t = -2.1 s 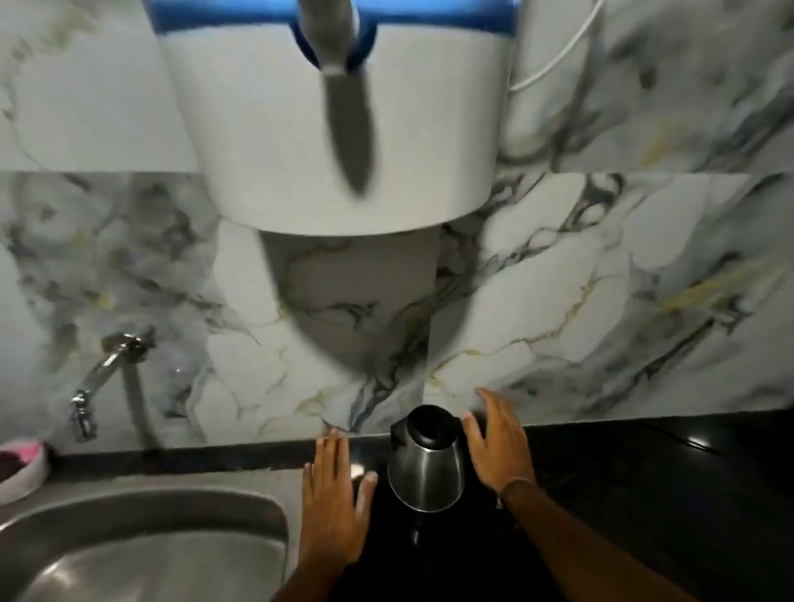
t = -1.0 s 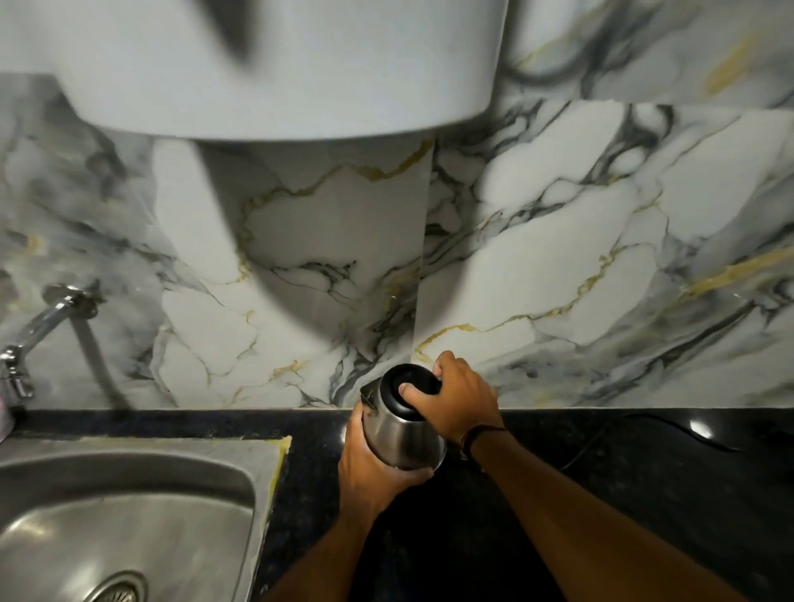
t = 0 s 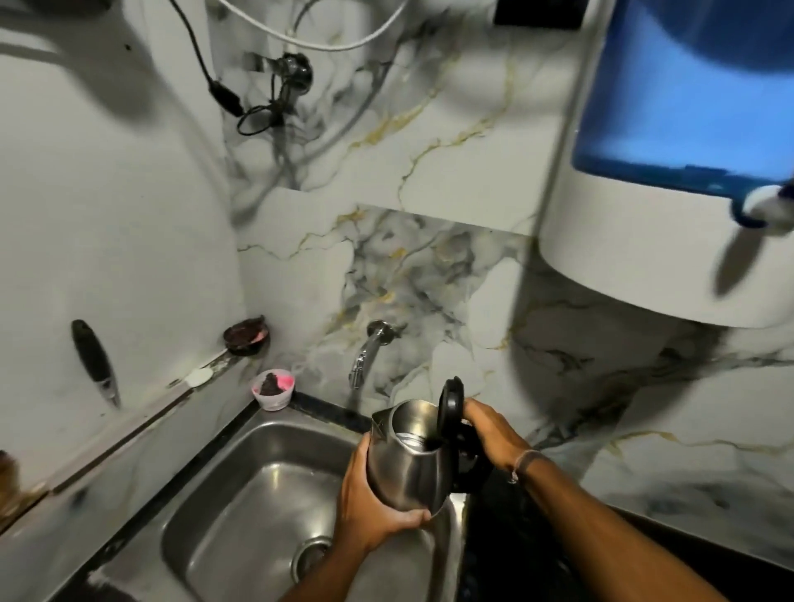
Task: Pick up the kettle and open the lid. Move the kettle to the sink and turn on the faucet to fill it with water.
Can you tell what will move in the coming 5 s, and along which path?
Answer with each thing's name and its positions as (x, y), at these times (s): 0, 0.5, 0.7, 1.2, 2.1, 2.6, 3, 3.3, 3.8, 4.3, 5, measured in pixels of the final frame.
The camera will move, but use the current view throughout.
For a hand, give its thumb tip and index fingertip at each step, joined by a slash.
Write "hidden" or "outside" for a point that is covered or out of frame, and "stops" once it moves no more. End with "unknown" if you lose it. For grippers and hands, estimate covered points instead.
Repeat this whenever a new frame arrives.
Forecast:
stainless steel kettle with black lid: (413, 458) (338, 456) (333, 458) (342, 448) (340, 439) stops
left hand: (432, 521)/(373, 426) (342, 518)/(315, 433) (308, 450)/(297, 419) (363, 386)/(356, 373) (351, 387)/(374, 370) stops
right hand: (456, 402)/(451, 427) (379, 409)/(367, 426) (374, 412)/(367, 428) (382, 407)/(379, 427) (380, 403)/(374, 419) (378, 404)/(369, 420) (376, 403)/(369, 420) (380, 406)/(377, 426) (378, 404)/(372, 420) (376, 403)/(373, 424) (378, 406)/(376, 429)

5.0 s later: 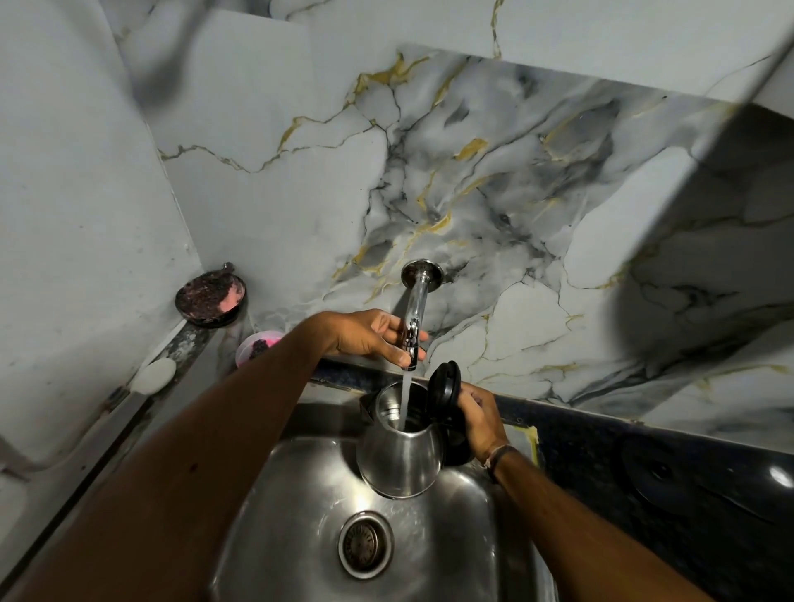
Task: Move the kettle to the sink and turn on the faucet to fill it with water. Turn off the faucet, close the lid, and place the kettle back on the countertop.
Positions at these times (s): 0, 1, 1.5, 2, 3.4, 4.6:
stainless steel kettle with black lid: (402, 441) (404, 440) (403, 441) (401, 447) (559, 471) (724, 463)
left hand: (404, 365)/(427, 341) (405, 365)/(423, 346) (407, 367)/(424, 348) (429, 355)/(399, 335) (595, 530)/(520, 445) (753, 509)/(684, 447)
right hand: (450, 390)/(444, 414) (449, 390)/(441, 411) (449, 393)/(440, 412) (449, 395)/(441, 414) (584, 427)/(587, 423) (747, 432)/(764, 443)

